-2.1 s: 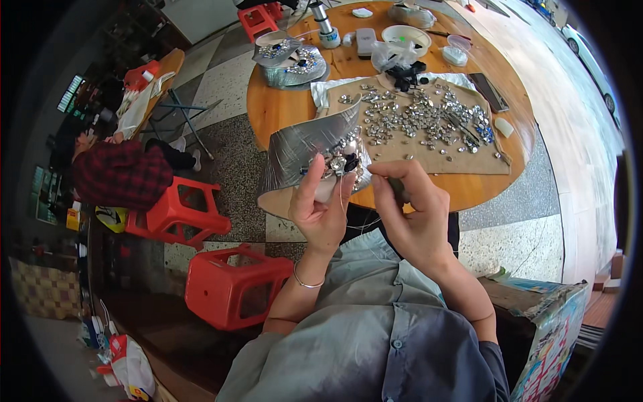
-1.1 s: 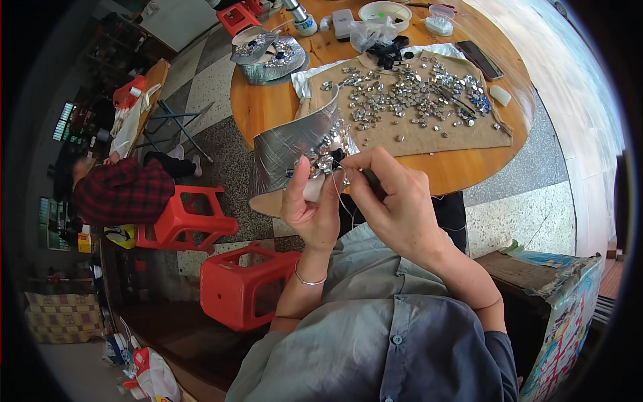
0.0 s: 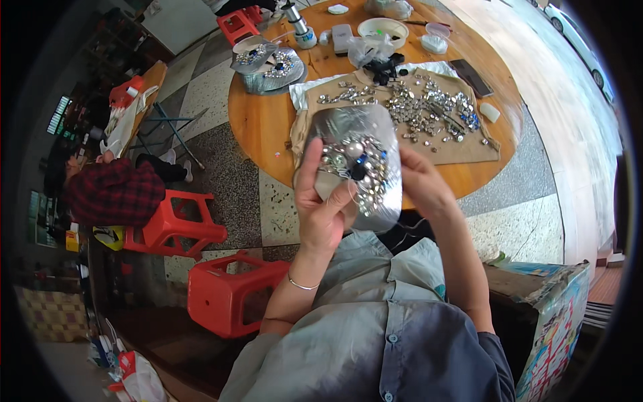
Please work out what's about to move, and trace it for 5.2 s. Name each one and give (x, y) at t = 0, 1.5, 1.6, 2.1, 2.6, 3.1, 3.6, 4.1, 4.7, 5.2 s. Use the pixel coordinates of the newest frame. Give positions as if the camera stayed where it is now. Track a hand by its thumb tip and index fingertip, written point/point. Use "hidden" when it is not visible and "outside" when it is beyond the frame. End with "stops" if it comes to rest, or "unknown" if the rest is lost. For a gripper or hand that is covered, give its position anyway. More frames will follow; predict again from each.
silver jeweled shoe upper: (354, 166) (216, 191) (204, 199) (146, 259) (258, 170) (332, 174) (354, 173) (386, 188) (379, 195) (381, 203)
left hand: (352, 185)/(317, 140) (187, 187)/(184, 177) (177, 195)/(175, 186) (130, 246)/(130, 242) (254, 184)/(221, 152) (322, 171)/(299, 150) (357, 197)/(317, 167) (341, 197)/(322, 170) (364, 186)/(360, 167) (360, 178)/(359, 165)
right hand: (389, 155)/(379, 149) (585, 215)/(585, 223) (590, 218)/(591, 224) (550, 176)/(558, 171) (484, 146)/(475, 135) (359, 168)/(364, 137) (381, 142)/(386, 107) (404, 155)/(394, 125) (399, 162)/(394, 135) (396, 163)/(397, 138)

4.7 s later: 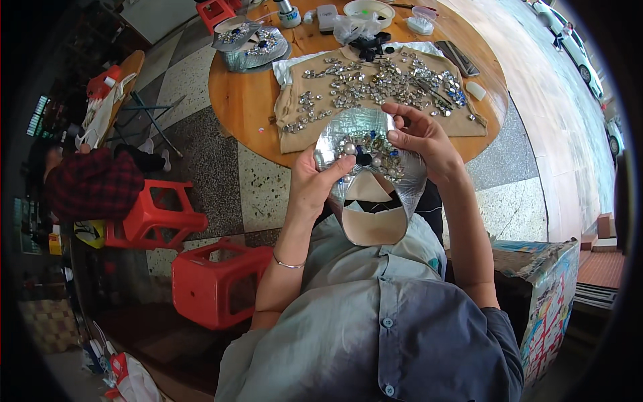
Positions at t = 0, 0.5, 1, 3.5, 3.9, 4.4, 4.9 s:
silver jeweled shoe upper: (370, 169) (371, 177) (367, 181) (288, 232) (321, 211) (365, 153) (367, 146)
needle with white thread: hidden hidden hidden hidden hidden (435, 152) (392, 154)
left hand: (355, 159)/(350, 140) (351, 152)/(348, 139) (351, 159)/(348, 146) (323, 223)/(328, 218) (346, 185)/(343, 176) (397, 118)/(393, 118) (388, 124)/(395, 134)
right hand: (391, 135)/(384, 109) (387, 136)/(386, 113) (383, 154)/(380, 124) (467, 179)/(459, 120) (473, 155)/(469, 171) (557, 124)/(550, 124) (398, 171)/(399, 166)

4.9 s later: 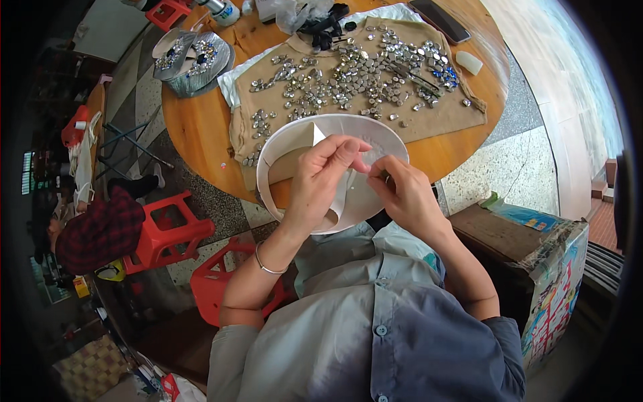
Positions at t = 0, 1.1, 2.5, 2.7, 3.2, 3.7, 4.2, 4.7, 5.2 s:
needle with white thread: (366, 173) (365, 163) (354, 167) (347, 168) (350, 168) (419, 163) (418, 164) (346, 161) (343, 162)
left hand: (353, 145)/(366, 148) (358, 163)/(358, 159) (345, 168)/(340, 171) (337, 163)/(336, 166) (338, 160)/(337, 164) (345, 170)/(335, 163) (351, 169)/(336, 170) (351, 158)/(347, 156) (342, 139)/(343, 140)
right hand: (377, 186)/(377, 180) (370, 171)/(370, 162) (561, 148)/(559, 131) (427, 180)/(425, 170) (562, 144)/(560, 137) (538, 132)/(538, 129) (557, 140)/(558, 135) unknown

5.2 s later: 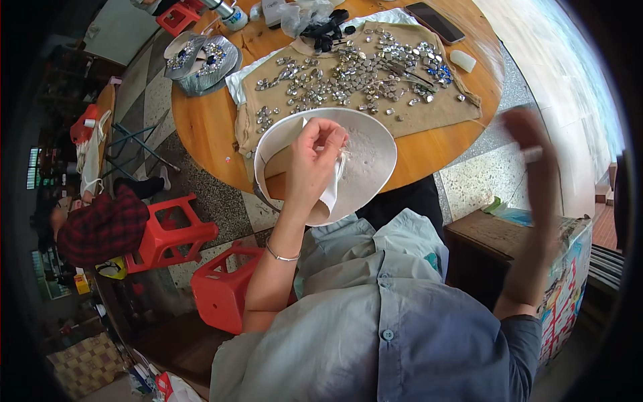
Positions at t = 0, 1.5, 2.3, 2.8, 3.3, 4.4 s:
metal thread snips: (412, 77) (412, 77) (412, 77) (412, 77) (412, 77) (376, 162)
needle with white thread: (346, 151) (403, 161) hidden hidden hidden (355, 154)
left hand: (346, 132)/(347, 134) (343, 143)/(341, 150) (356, 155)/(351, 154) (357, 159)/(358, 155) (356, 156)/(353, 153) (349, 137)/(351, 141)
right hand: (456, 149)/(444, 142) (496, 47)/(497, 30) (538, 62)/(524, 48) (561, 103)/(556, 93) (518, 110)/(518, 103) (381, 170)/(394, 164)

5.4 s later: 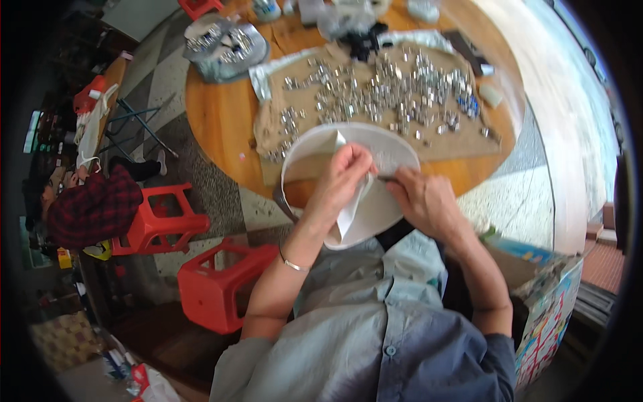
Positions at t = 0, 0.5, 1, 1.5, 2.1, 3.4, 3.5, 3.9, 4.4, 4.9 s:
silver jeweled shoe upper: (349, 185) (355, 196) outside (222, 36) (228, 31) stops
metal thread snips: (390, 180) (400, 143) hidden (243, 69) (238, 67) (300, 64) stops
needle with white thread: (373, 173) hidden hidden hidden hidden (500, 117) (541, 128) (568, 145) (570, 195) (502, 98)
left hand: (368, 155)/(372, 159) (393, 179)/(392, 183) (314, 278)/(316, 275) (296, 234)/(299, 234) (299, 223)/(302, 222) (145, 218)/(146, 218) (134, 230)/(135, 230) (112, 274)/(115, 275) (137, 299)/(140, 300) (207, 252)/(201, 248)
right hand: (396, 186)/(407, 184) (393, 138)/(394, 125) unknown

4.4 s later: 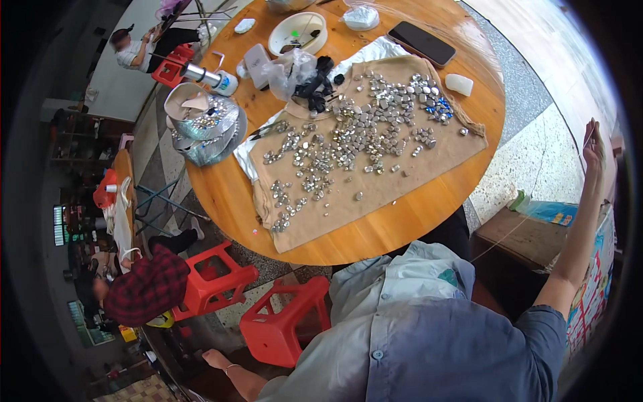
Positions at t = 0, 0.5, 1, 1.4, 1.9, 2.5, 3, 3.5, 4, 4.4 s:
silver jeweled shoe upper: (199, 113) (199, 113) (199, 113) (199, 113) (193, 119) (196, 170) (222, 192) (210, 194) (215, 226) (201, 231)
needle with white thread: (587, 141) (479, 81) hidden hidden hidden hidden hidden hidden hidden hidden
left hand: (206, 353)/(208, 354) (259, 302)/(254, 298) (301, 280)/(296, 276) (216, 226)/(211, 223) (232, 177)/(228, 175) (185, 220)/(193, 183) (200, 200)/(208, 179) (184, 200)/(187, 182) (186, 221)/(183, 210) (172, 244)/(175, 226)
right hand: (598, 123)/(592, 114) (491, 88)/(487, 87) (469, 61)/(465, 53) (235, 115)/(232, 106) (191, 110)/(192, 99) (210, 120)/(207, 124) (216, 189)/(209, 167) (233, 179)/(233, 176) (236, 250)/(223, 238) (226, 240)/(213, 213)

